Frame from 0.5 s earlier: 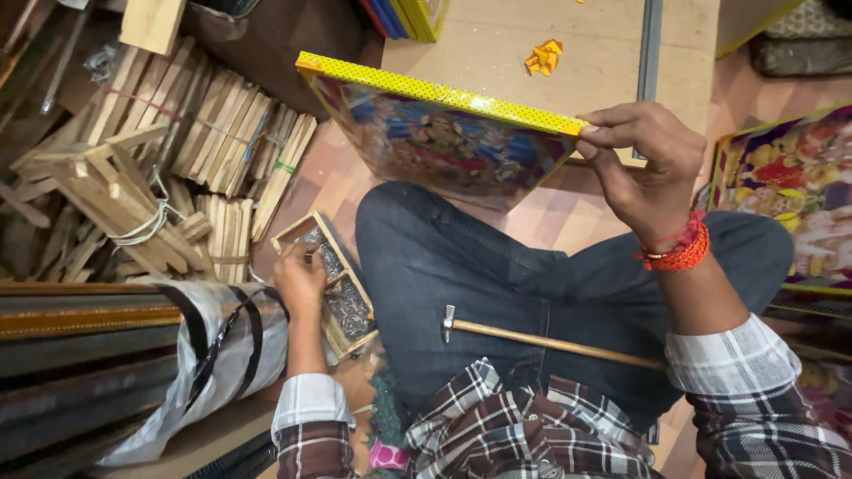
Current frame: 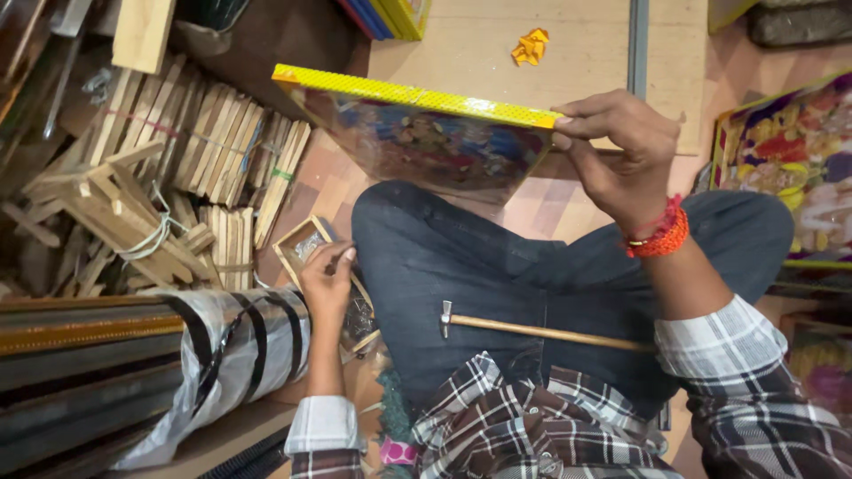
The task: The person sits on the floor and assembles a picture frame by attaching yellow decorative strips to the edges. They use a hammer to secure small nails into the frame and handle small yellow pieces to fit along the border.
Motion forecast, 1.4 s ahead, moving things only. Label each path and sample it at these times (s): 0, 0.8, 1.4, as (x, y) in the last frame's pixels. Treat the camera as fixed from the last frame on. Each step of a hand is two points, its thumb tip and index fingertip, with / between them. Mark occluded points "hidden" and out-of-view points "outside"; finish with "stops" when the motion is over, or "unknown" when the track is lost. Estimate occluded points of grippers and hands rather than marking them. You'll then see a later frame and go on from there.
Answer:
yellow-edged picture frame: (415, 130) (418, 116) (428, 116)
left hand: (353, 250)/(353, 242) (539, 143)/(538, 128) (534, 151)/(539, 139)
right hand: (559, 128)/(568, 126) (545, 154)/(559, 145) (562, 361)/(534, 323)

